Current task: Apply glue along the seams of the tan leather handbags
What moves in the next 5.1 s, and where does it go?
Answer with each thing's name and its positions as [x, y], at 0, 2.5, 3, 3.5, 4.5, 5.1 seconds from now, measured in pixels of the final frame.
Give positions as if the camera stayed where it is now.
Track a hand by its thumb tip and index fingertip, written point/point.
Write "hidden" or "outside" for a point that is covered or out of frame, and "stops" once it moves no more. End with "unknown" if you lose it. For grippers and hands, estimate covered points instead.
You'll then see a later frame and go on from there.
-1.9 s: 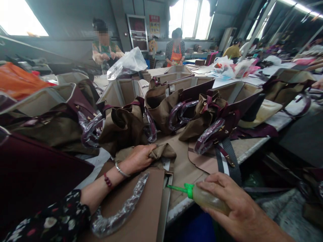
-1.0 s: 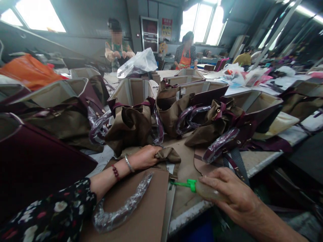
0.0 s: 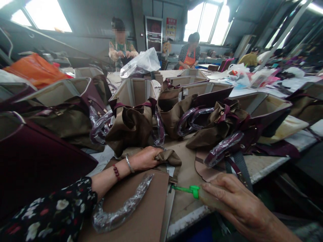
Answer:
glue squeeze bottle with green nozzle: [212, 197] [215, 216] [214, 209] outside outside outside
tan leather handbag with olive lining: [141, 202] hidden [137, 207] [128, 217] [124, 235] outside
right hand: [216, 201]/[203, 190] [217, 220]/[203, 204] [216, 213]/[205, 198] outside outside outside

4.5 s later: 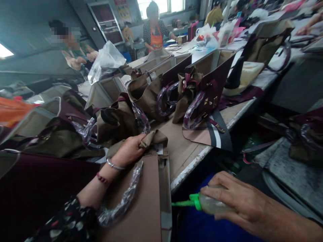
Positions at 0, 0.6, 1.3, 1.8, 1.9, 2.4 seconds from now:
glue squeeze bottle with green nozzle: [213, 204] [214, 186] [197, 184] [203, 173] [204, 171] [195, 159]
tan leather handbag with olive lining: [139, 195] [135, 185] [127, 186] [126, 172] [132, 165] [136, 163]
left hand: [148, 143]/[146, 146] [133, 136]/[124, 146] [135, 137]/[127, 143] [115, 136]/[111, 142] [118, 137]/[116, 141] [128, 145]/[126, 147]
right hand: [220, 205]/[201, 193] [216, 189]/[204, 175] [202, 190]/[188, 179] [206, 177]/[195, 166] [207, 175]/[196, 164] [197, 165]/[189, 155]

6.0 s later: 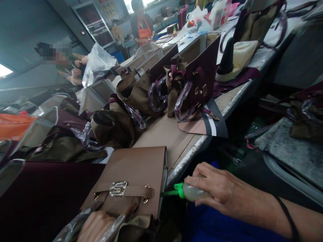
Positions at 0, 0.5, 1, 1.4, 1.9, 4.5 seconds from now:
glue squeeze bottle with green nozzle: [195, 192] [193, 179] [196, 218] [190, 215] outside [149, 178]
tan leather handbag with olive lining: hidden hidden [130, 188] [127, 191] [125, 192] [133, 200]
right hand: [198, 194]/[185, 179] [199, 193]/[185, 178] [199, 212]/[182, 198] [195, 232]/[179, 215] outside/[181, 226] [145, 173]/[142, 146]

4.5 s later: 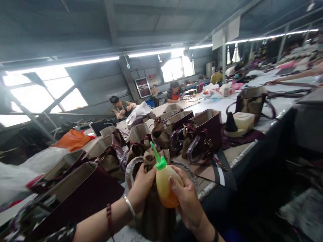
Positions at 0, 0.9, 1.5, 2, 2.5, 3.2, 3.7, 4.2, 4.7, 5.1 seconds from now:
glue squeeze bottle with green nozzle: [169, 186] hidden hidden [210, 186] [238, 201] [184, 198] [187, 170] [184, 168] [180, 165] [179, 164]
tan leather handbag with olive lining: [154, 205] hidden hidden [172, 199] [157, 203] [148, 204] [156, 195] [156, 198] [159, 198] [159, 199]

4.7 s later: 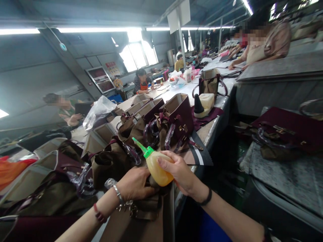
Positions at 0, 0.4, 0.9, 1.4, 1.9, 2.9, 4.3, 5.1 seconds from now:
glue squeeze bottle with green nozzle: [159, 167] [158, 165] [202, 178] [203, 181] [192, 169] [185, 162] [184, 161] [185, 165]
tan leather handbag with olive lining: [141, 215] [143, 214] [144, 213] [150, 209] [150, 205] stops
right hand: [158, 159]/[156, 156] [155, 157]/[154, 154] [196, 174]/[192, 164] [202, 185]/[195, 175] [189, 173]/[184, 166] [189, 165]/[179, 161] [185, 162]/[179, 160] [187, 167]/[180, 164]

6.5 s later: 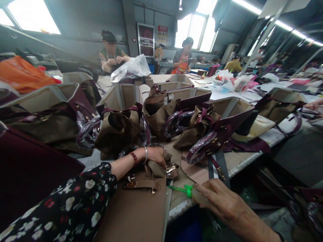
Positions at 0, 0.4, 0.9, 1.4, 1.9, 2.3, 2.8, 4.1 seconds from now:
glue squeeze bottle with green nozzle: [203, 196] [204, 241] [206, 230] [204, 221] [206, 238] outside [205, 234] outside
tan leather handbag with olive lining: [139, 203] [136, 208] [137, 208] [137, 208] [135, 212] [134, 215] [137, 214] [133, 220]
right hand: [204, 199]/[195, 186] outside/[192, 229] [204, 230]/[193, 212] [203, 223]/[195, 205] [206, 240]/[195, 221] outside/[194, 228] outside/[194, 216] outside/[195, 230]

